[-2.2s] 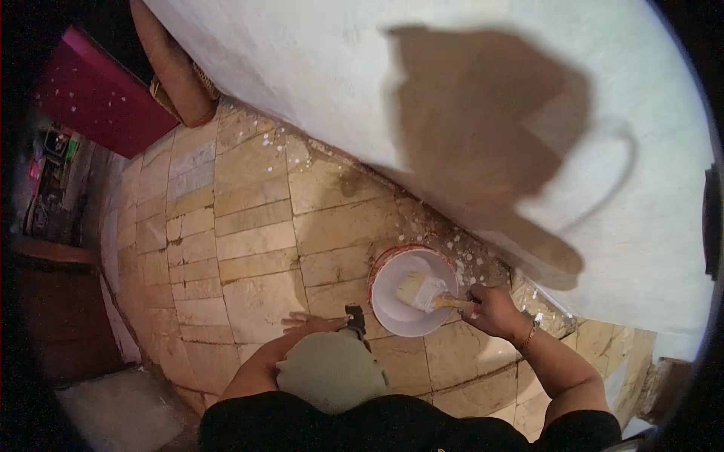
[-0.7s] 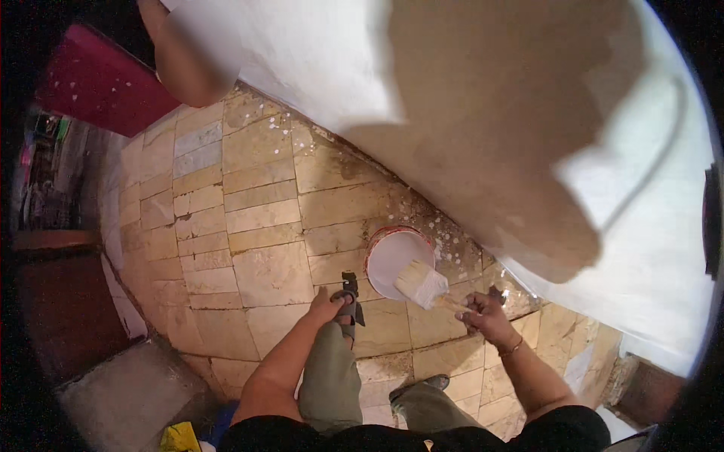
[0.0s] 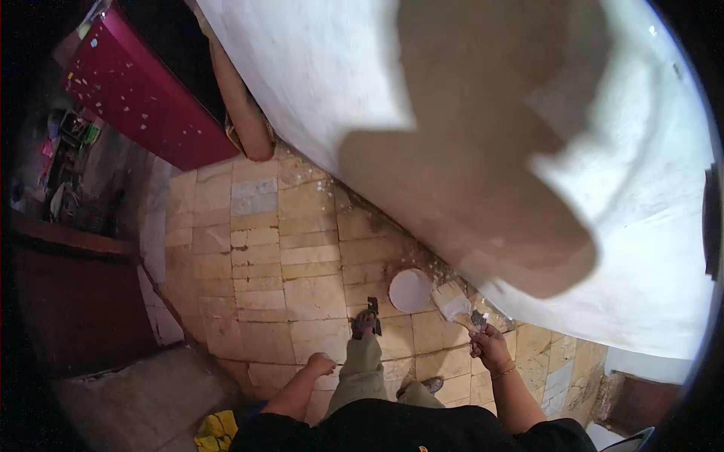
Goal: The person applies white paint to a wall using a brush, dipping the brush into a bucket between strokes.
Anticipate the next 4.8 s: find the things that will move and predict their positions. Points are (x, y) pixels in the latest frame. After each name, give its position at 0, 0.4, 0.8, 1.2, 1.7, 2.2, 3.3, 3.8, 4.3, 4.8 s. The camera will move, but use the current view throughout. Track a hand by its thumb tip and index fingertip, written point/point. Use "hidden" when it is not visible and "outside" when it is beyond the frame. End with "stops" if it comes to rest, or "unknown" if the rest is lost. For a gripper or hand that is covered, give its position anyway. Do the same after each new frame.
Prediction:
wooden-handled paintbrush: (457, 308) (469, 311) (486, 317) (502, 335) (481, 322) (460, 318) (453, 293) (445, 285) (457, 312) (428, 299)
left hand: (333, 364)/(330, 367) (315, 344)/(314, 349) (323, 349)/(319, 352) (297, 339)/(295, 343) (260, 268)/(259, 272) (246, 225)/(247, 227) (251, 168)/(247, 173) (246, 157)/(248, 161) (260, 163)/(262, 169) (275, 148)/(275, 153)
right hand: (472, 333)/(479, 334) (484, 341)/(491, 343) (500, 348)/(507, 350) (513, 366)/(515, 366) (483, 356)/(487, 361) (458, 353)/(460, 359) (439, 328)/(443, 335) (427, 322)/(431, 328) (436, 346)/(438, 352) (394, 332)/(396, 342)

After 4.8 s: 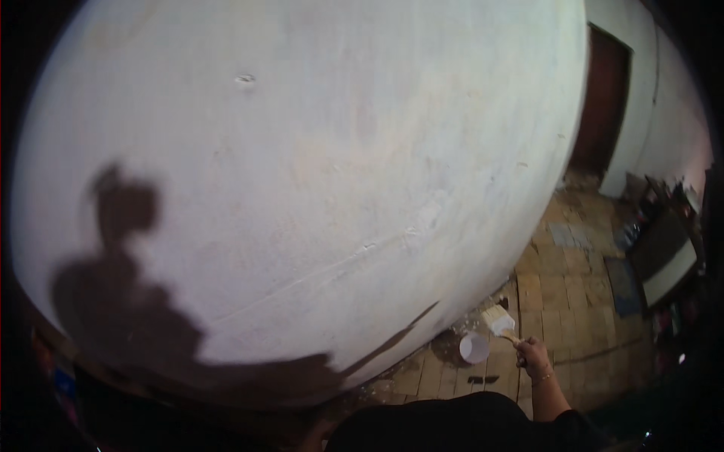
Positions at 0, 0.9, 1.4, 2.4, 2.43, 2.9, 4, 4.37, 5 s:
wooden-handled paintbrush: (503, 327) (492, 357) (492, 355) (507, 355) (509, 354) (515, 349) (518, 348) (518, 345) (508, 355)
left hand: (342, 414)/(342, 417) (335, 410)/(333, 414) (342, 402)/(340, 406) (361, 420)/(358, 420) (364, 421)/(361, 421) (444, 359)/(443, 372) (555, 318)/(551, 373) (460, 365)/(456, 376) (441, 370)/(437, 372)
right hand: (517, 344)/(522, 345) (498, 380)/(504, 383) (496, 377)/(501, 380) (512, 376)/(516, 379) (513, 375)/(517, 378) (523, 368)/(528, 370) (523, 366)/(527, 368) (526, 363)/(529, 365) (508, 375)/(511, 378)

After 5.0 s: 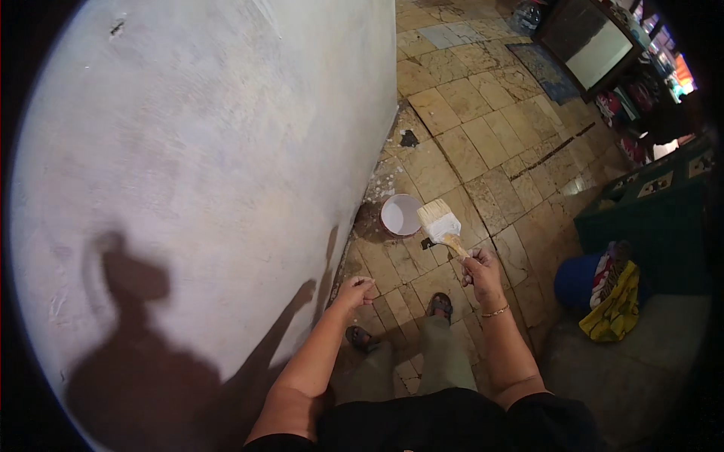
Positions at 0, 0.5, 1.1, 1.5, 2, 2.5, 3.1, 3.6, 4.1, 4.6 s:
wooden-handled paintbrush: (445, 227) (429, 235) (424, 220) (420, 219) (420, 209) (416, 212) (414, 206) (422, 220) stops
red and white paint bucket: (400, 216) (400, 216) (400, 216) (400, 217) (402, 217) (401, 217) (405, 221) (414, 234) stops
left hand: (372, 281)/(371, 283) (381, 269)/(379, 270) (387, 241)/(383, 242) (387, 233)/(382, 233) (389, 233)/(384, 230) (390, 230)/(385, 230) (391, 231)/(393, 226) (403, 247)/(401, 244) (401, 249)/(398, 247) (393, 248)/(391, 248)
right hand: (462, 257)/(468, 257) (449, 255)/(453, 254) (440, 236)/(443, 235) (436, 233)/(439, 232) (437, 222)/(439, 221) (437, 214)/(438, 215) (433, 200)/(435, 203) (428, 201)/(432, 206) (416, 216)/(419, 215) (422, 211)/(426, 213)

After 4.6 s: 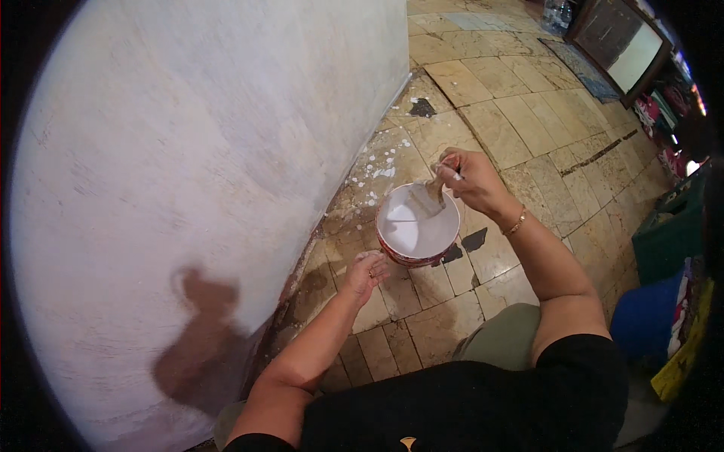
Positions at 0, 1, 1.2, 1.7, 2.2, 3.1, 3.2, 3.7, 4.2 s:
wooden-handled paintbrush: (430, 195) (417, 206) (408, 200) (433, 199) (424, 198) (438, 199) (435, 198) (432, 177) (440, 183)
red and white paint bucket: (417, 226) (417, 226) (417, 226) (417, 226) (417, 226) (418, 223) (417, 221) (414, 196) (409, 198)
left hand: (380, 254)/(378, 254) (378, 250)/(379, 250) (379, 251)/(380, 251) (373, 247)/(374, 248) (370, 247)/(374, 246) (396, 245)/(394, 240) (393, 241)/(390, 236) (377, 195)/(376, 194) (357, 221)/(357, 222)
right hand: (437, 170)/(444, 178) (412, 198)/(424, 201) (406, 199)/(416, 202) (431, 184)/(444, 182) (424, 194)/(436, 186) (442, 175)/(452, 185) (440, 174)/(450, 185) (449, 156)/(451, 167) (461, 155)/(465, 166)

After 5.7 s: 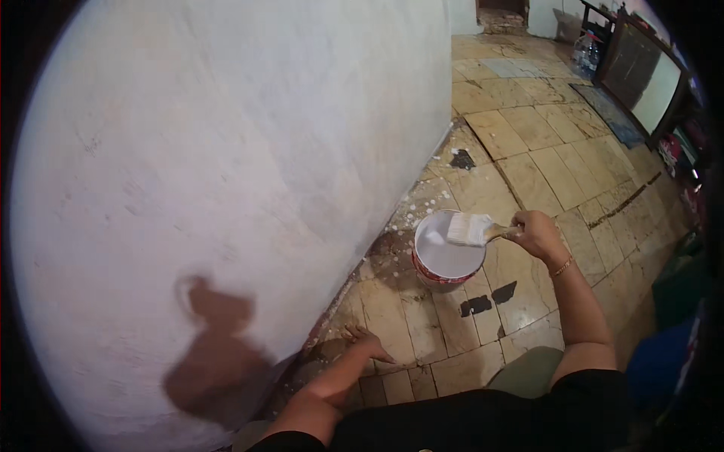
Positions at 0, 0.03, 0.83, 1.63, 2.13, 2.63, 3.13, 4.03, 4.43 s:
wooden-handled paintbrush: (478, 231) (478, 232) (452, 247) (313, 54) (389, 181) (350, 91) (352, 121) (270, 50) (361, 249)
right hand: (511, 239)/(523, 233) (509, 240)/(521, 233) (482, 252)/(488, 247) (359, 88)/(366, 99) (414, 192)/(428, 195) (390, 79)/(409, 75) (388, 144)/(405, 146) (331, 74)/(355, 77) (383, 251)/(393, 247)

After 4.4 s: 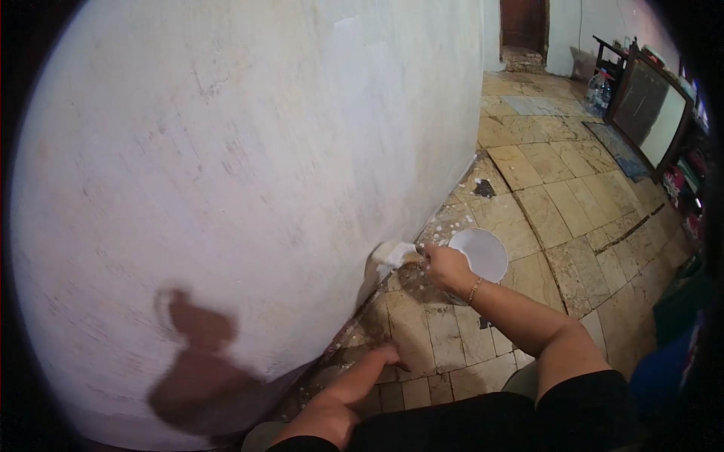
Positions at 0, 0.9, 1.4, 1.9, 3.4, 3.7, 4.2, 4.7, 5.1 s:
wooden-handled paintbrush: (402, 254) (348, 153) (390, 191) (397, 17) (438, 188) (437, 141) (433, 118) (459, 188) (453, 130)
right hand: (421, 257)/(430, 255) (389, 185)/(406, 187) (419, 184)/(428, 180) (432, 47)/(451, 52) (456, 193)/(465, 194) (456, 140)/(461, 138) (453, 139)/(462, 147) (467, 190)/(475, 191) (474, 143)/(483, 147)

